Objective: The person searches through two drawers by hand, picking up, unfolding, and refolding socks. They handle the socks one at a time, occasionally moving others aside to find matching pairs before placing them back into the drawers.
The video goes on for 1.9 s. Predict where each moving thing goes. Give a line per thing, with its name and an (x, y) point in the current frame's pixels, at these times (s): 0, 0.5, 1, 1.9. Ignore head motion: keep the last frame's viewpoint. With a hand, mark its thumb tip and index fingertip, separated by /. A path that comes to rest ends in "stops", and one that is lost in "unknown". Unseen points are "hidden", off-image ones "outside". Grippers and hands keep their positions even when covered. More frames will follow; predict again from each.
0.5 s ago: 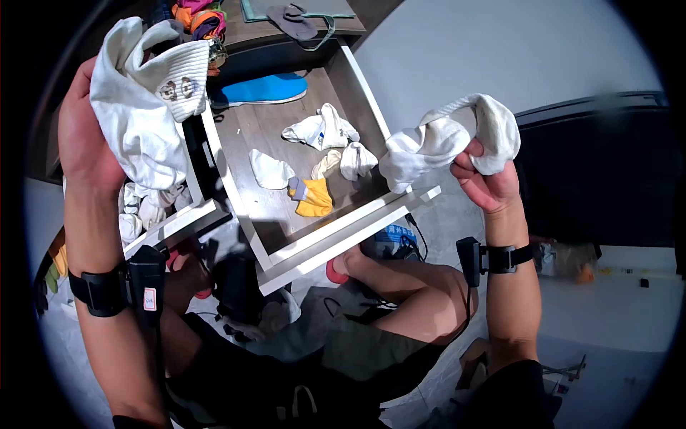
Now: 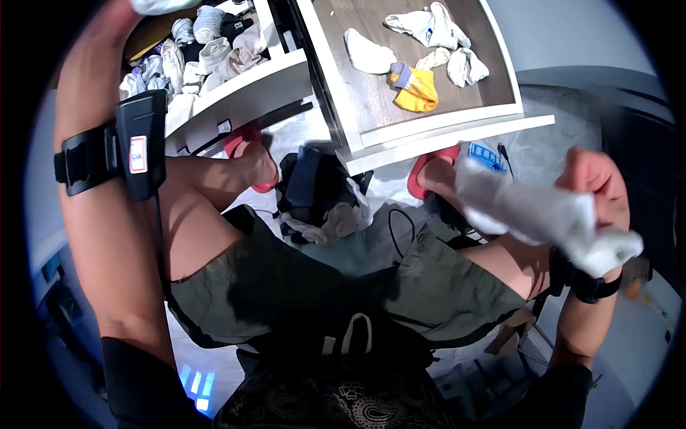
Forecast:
bunch of white socks with embroidered cuff: (163, 5) (122, 32) outside outside
long white sock: (541, 212) (451, 230) (317, 178) (317, 178)
small white ankle sock: (466, 66) (466, 66) (466, 66) (485, 76)
right hand: (585, 190)/(566, 191) (464, 230)/(465, 229) (483, 196)/(469, 185) (488, 57)/(479, 51)

